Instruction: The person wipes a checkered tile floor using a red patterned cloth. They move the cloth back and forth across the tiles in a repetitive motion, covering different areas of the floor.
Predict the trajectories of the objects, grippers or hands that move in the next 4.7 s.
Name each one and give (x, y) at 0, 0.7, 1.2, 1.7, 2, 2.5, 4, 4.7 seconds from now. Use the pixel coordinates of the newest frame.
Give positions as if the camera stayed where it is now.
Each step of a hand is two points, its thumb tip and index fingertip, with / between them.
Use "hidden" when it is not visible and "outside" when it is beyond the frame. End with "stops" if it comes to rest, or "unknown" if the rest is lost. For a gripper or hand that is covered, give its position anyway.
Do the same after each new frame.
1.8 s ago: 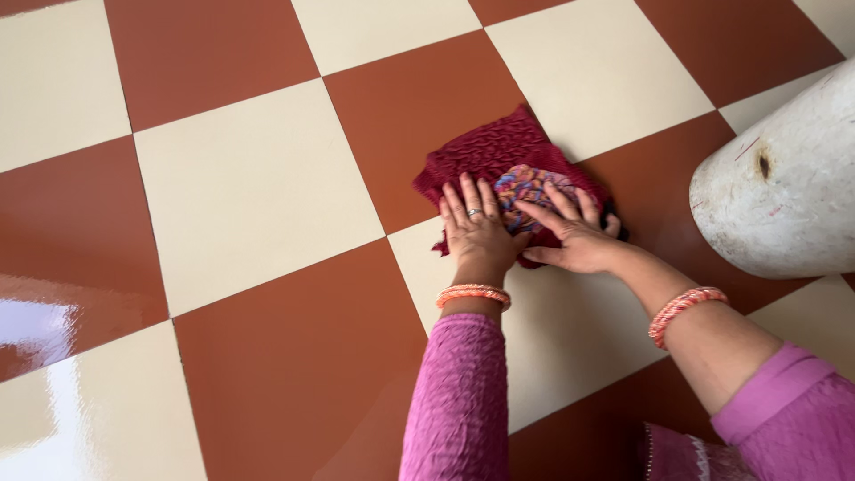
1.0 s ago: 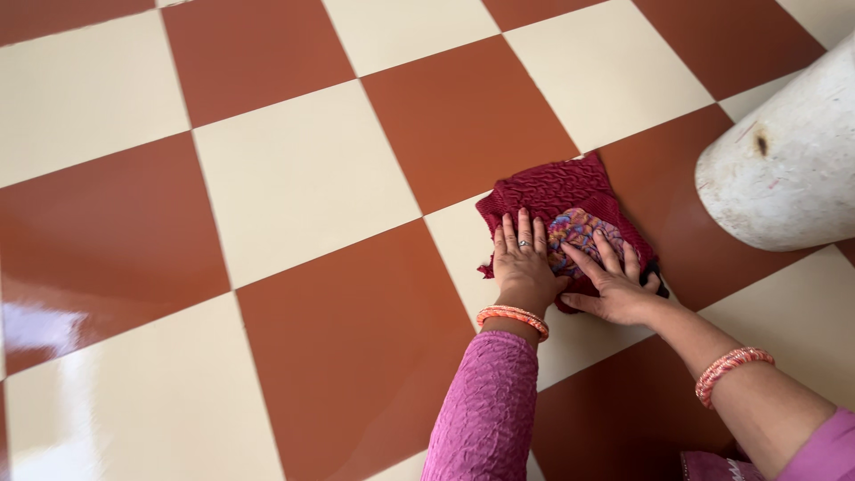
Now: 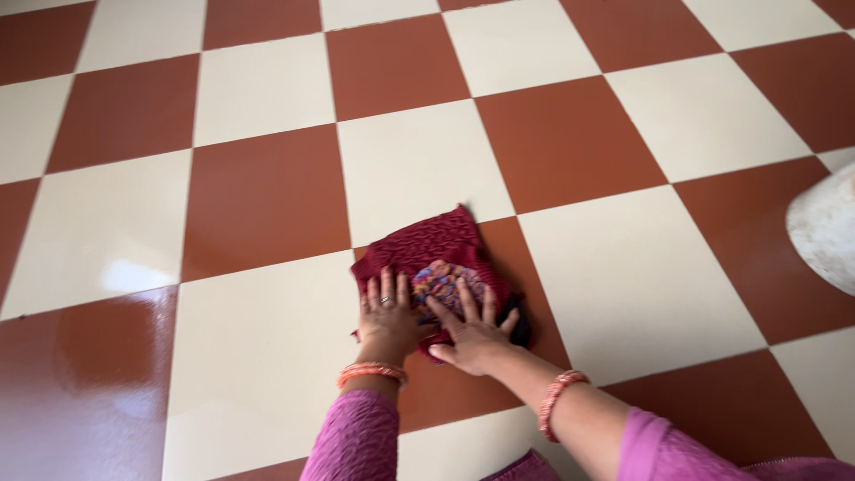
red patterned cloth: (434, 274) (325, 278) (320, 276) (277, 338) (271, 357) (289, 328) (620, 251) (610, 266)
left hand: (439, 328)/(404, 275) (339, 322)/(280, 283) (336, 321)/(275, 286) (298, 390)/(225, 354) (304, 408)/(230, 380) (327, 369)/(240, 347) (629, 303)/(585, 244) (606, 313)/(573, 254)
right hand: (431, 355)/(432, 300) (338, 352)/(325, 301) (335, 349)/(319, 302) (296, 415)/(276, 370) (301, 432)/(276, 390) (330, 394)/(303, 349) (632, 323)/(632, 273) (605, 340)/(611, 284)

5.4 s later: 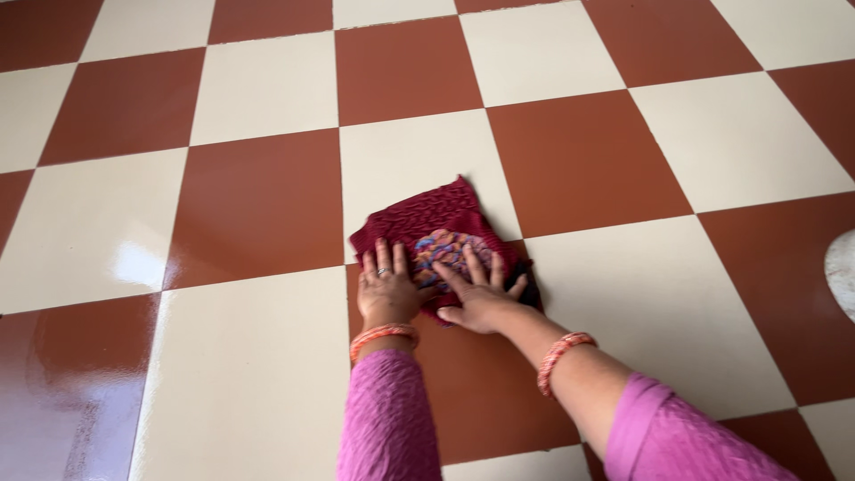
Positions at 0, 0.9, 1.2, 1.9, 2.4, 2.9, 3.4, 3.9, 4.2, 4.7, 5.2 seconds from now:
red patterned cloth: (438, 246) (327, 310) (350, 313) (449, 241) (521, 246) (625, 253) (638, 270) (596, 282) (559, 260) (496, 255) (498, 258)
left hand: (441, 288)/(397, 242) (343, 361)/(285, 326) (355, 383)/(318, 337) (465, 286)/(410, 244) (534, 291)/(484, 241) (636, 302)/(590, 243) (635, 318)/(600, 254) (590, 329)/(559, 261) (556, 305)/(520, 241) (491, 299)/(453, 246) (501, 307)/(456, 260)
right hand: (439, 316)/(438, 265) (351, 386)/(330, 339) (388, 384)/(359, 340) (477, 311)/(462, 262) (541, 318)/(533, 269) (642, 328)/(639, 277) (638, 352)/(643, 295) (584, 360)/(595, 305) (554, 335)/(559, 281) (498, 329)/(494, 279) (513, 331)/(502, 283)

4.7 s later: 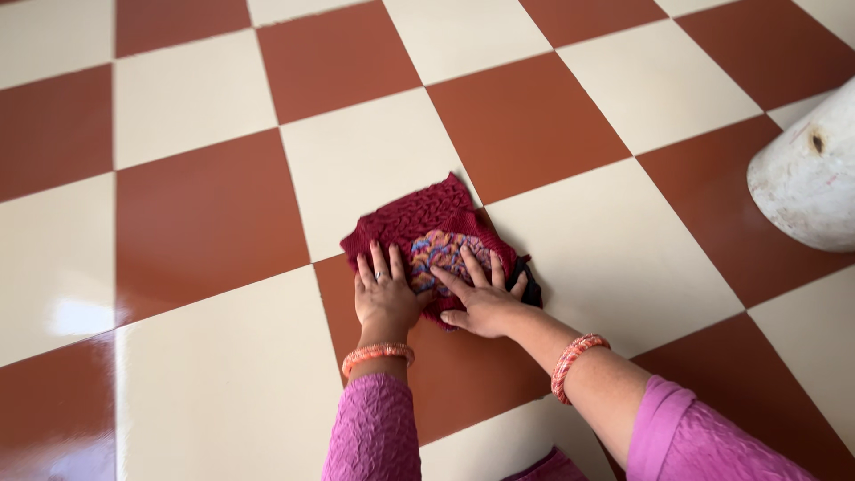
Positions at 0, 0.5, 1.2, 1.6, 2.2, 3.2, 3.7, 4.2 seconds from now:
red patterned cloth: (434, 247) (437, 251) (510, 238) (534, 242) (521, 257) (553, 247) (585, 248) (577, 252)
left hand: (434, 292)/(392, 243) (445, 299)/(397, 257) (520, 281)/(473, 238) (541, 287)/(498, 243) (526, 302)/(486, 258) (559, 297)/(527, 259) (589, 295)/(560, 255) (581, 299)/(555, 258)
right hand: (443, 320)/(435, 271) (458, 320)/(444, 275) (525, 303)/(518, 255) (544, 308)/(541, 260) (531, 323)/(527, 276) (563, 296)/(559, 259) (585, 283)/(595, 254) (575, 288)/(589, 259)

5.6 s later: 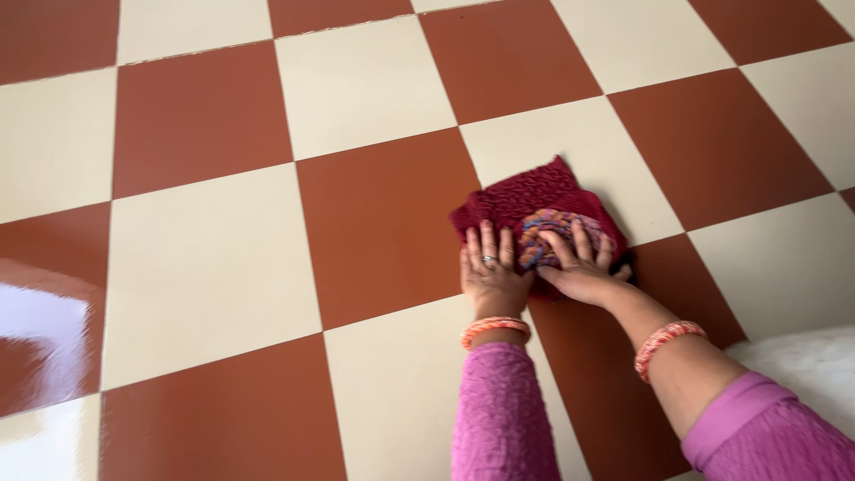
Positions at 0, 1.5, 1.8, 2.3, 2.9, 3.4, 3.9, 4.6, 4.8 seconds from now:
red patterned cloth: (537, 226) (307, 299) (342, 276) (466, 246) (535, 261) (560, 257) (540, 260) (518, 259) (499, 257)
left hand: (535, 269)/(504, 227) (321, 345)/(259, 329) (356, 321)/(298, 297) (475, 293)/(431, 255) (540, 305)/(504, 259) (555, 302)/(528, 257) (539, 302)/(513, 259) (513, 301)/(486, 261) (494, 300)/(464, 260)
right hand: (537, 272)/(544, 236) (335, 351)/(314, 317) (367, 324)/(349, 286) (483, 299)/(475, 259) (546, 321)/(546, 280) (559, 313)/(560, 278) (545, 311)/(545, 274) (519, 313)/(519, 273) (502, 311)/(499, 273)

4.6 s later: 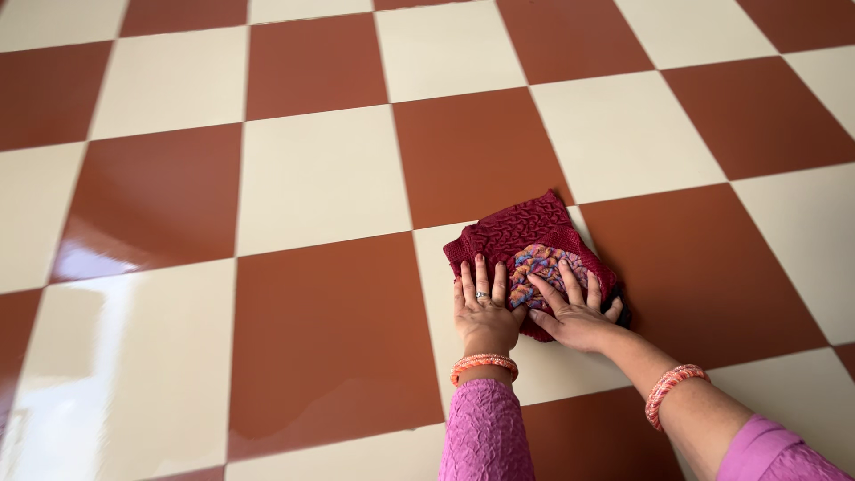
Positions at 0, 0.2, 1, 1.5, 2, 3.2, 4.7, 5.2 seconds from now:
red patterned cloth: (532, 263) (513, 260) (408, 258) (335, 303) (344, 317) (539, 265) (384, 273) (340, 313)
left hand: (525, 305)/(500, 264) (506, 302)/(478, 262) (413, 305)/(373, 270) (343, 349)/(295, 322) (360, 363)/(305, 342) (548, 307)/(512, 264) (390, 319)/(345, 286) (351, 359)/(302, 332)
right hand: (531, 317)/(532, 279) (513, 315)/(512, 277) (421, 315)/(412, 278) (356, 355)/(339, 321) (372, 367)/(352, 336) (554, 317)/(552, 280) (397, 330)/(388, 292) (365, 369)/(347, 332)

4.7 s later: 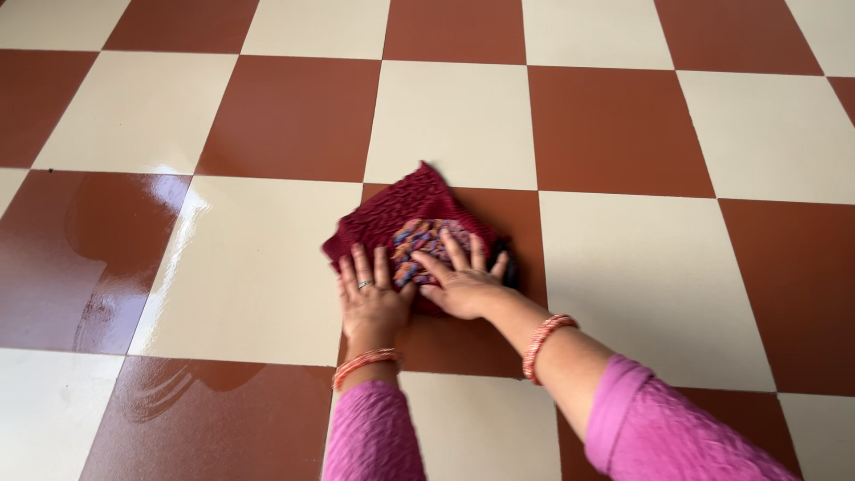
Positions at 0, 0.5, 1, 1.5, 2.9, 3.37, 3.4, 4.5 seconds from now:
red patterned cloth: (415, 238) (370, 269) (429, 271) (512, 260) (599, 270) (598, 261) (596, 259) (468, 241)
left hand: (416, 282)/(378, 245) (375, 314)/(332, 283) (436, 313)/(392, 280) (513, 300)/(476, 259) (582, 310)/(572, 255) (577, 297)/(564, 235) (576, 296)/(563, 233) (453, 269)/(428, 228)
right hand: (421, 292)/(417, 256) (388, 323)/(374, 288) (448, 320)/(436, 287) (522, 311)/(516, 275) (577, 328)/(591, 291) (575, 312)/(589, 278) (575, 311)/(588, 276) (467, 312)/(467, 269)

